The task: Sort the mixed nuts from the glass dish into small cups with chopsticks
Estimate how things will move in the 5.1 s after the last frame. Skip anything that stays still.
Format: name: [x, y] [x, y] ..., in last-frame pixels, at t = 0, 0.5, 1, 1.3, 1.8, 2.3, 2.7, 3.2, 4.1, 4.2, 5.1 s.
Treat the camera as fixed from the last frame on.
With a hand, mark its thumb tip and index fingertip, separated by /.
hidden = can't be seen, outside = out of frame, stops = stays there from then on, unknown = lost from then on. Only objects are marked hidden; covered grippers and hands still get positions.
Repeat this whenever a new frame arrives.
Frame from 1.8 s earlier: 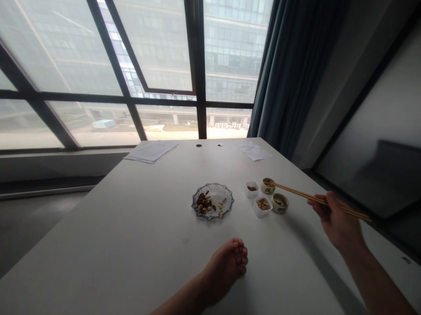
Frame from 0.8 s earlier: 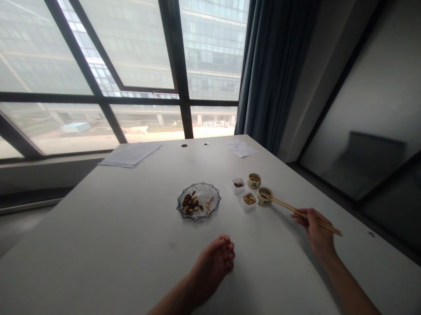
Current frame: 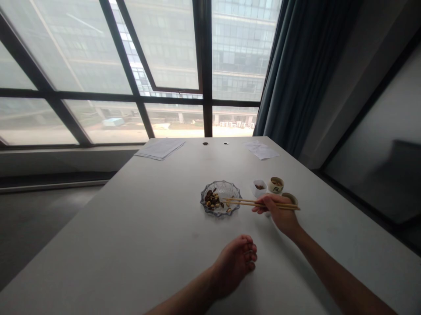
pair of wooden chopsticks: [260, 204] [237, 205] [238, 204] [257, 194] [344, 218] [340, 229] [340, 229] [335, 229] [245, 203] [244, 204] [295, 197]
small dark nut: hidden hidden [211, 205] [220, 190] [293, 188] [292, 201] hidden hidden hidden hidden hidden
dark dried fruit piece: hidden hidden hidden hidden hidden hidden hidden hidden hidden [216, 202] [262, 182]
right hand: [263, 196]/[257, 202] [235, 200]/[232, 206] [237, 195]/[234, 203] [263, 185]/[256, 192] [358, 211]/[343, 214] [345, 221]/[334, 223] [346, 221]/[334, 223] [344, 222]/[331, 224] [243, 195]/[241, 202] [243, 196]/[241, 202] [298, 188]/[291, 193]

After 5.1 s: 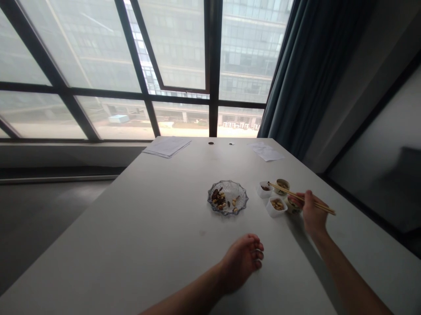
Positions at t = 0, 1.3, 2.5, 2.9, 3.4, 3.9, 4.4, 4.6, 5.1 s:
pair of wooden chopsticks: [303, 199] [249, 204] [278, 201] [351, 223] [345, 232] [287, 208] [252, 202] stops
small dark nut: hidden hidden [241, 186] [299, 192] hidden hidden hidden hidden hidden
right hand: [306, 190]/[298, 195] [247, 199]/[244, 204] [282, 194]/[276, 198] [355, 215]/[346, 217] [350, 224]/[340, 225] [286, 202]/[281, 204] [246, 199]/[246, 205] stops

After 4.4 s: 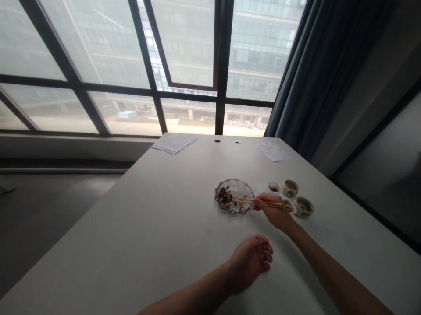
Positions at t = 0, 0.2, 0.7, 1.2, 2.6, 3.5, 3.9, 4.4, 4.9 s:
pair of wooden chopsticks: [261, 202] [258, 201] [259, 203] [258, 203] [369, 243] [261, 202] [261, 203] [262, 204] [274, 204]
right hand: [255, 199]/[254, 205] [254, 198]/[252, 204] [256, 198]/[253, 203] [257, 196]/[253, 201] [380, 238]/[365, 237] [257, 197]/[254, 201] [258, 198]/[257, 202] [260, 200]/[258, 203] [274, 198]/[270, 202]

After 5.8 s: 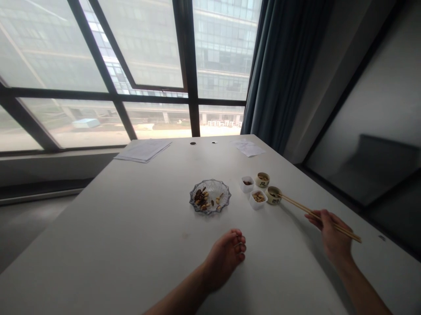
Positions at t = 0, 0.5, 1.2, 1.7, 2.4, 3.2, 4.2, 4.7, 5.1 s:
pair of wooden chopsticks: [320, 217] [326, 219] [246, 194] [233, 194] [234, 195] [284, 174] [236, 196] [234, 199] [242, 192]
small tan nut: hidden hidden hidden hidden [215, 198] [263, 174] hidden hidden hidden
right hand: [322, 210]/[317, 213] [328, 212]/[321, 214] [239, 188]/[239, 195] [229, 188]/[230, 197] [230, 190]/[229, 200] [279, 166]/[278, 171] [231, 191]/[233, 199] [229, 194]/[231, 204] [236, 187]/[236, 195]

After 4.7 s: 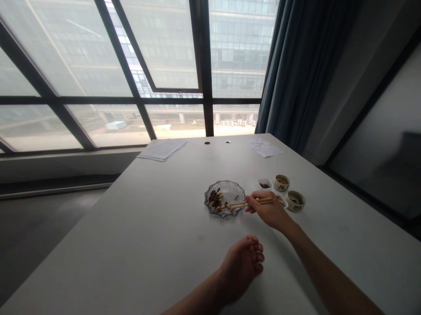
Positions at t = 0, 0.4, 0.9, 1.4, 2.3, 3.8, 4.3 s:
pair of wooden chopsticks: [251, 203] [261, 197] [248, 203] [249, 202] [253, 202] [247, 193] [250, 190]
right hand: [246, 197]/[248, 208] [253, 190]/[253, 199] [242, 199]/[243, 205] [245, 195]/[244, 205] [249, 193]/[253, 207] [236, 184]/[244, 192] [241, 183]/[245, 192]

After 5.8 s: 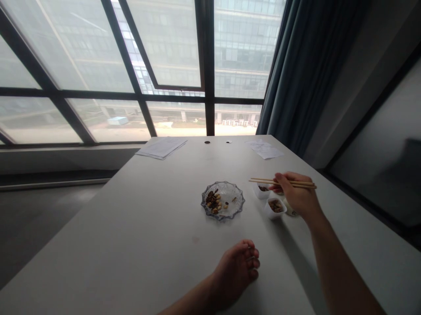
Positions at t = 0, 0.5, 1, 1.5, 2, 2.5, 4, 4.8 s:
pair of wooden chopsticks: [283, 183] [245, 202] [243, 203] [245, 201] [244, 201] [245, 201] [348, 237] [247, 200]
right hand: [275, 173]/[274, 181] [240, 197]/[242, 208] [237, 198]/[239, 209] [241, 194]/[241, 206] [240, 195]/[242, 205] [240, 194]/[242, 206] [354, 230]/[340, 230] [240, 198]/[244, 207]

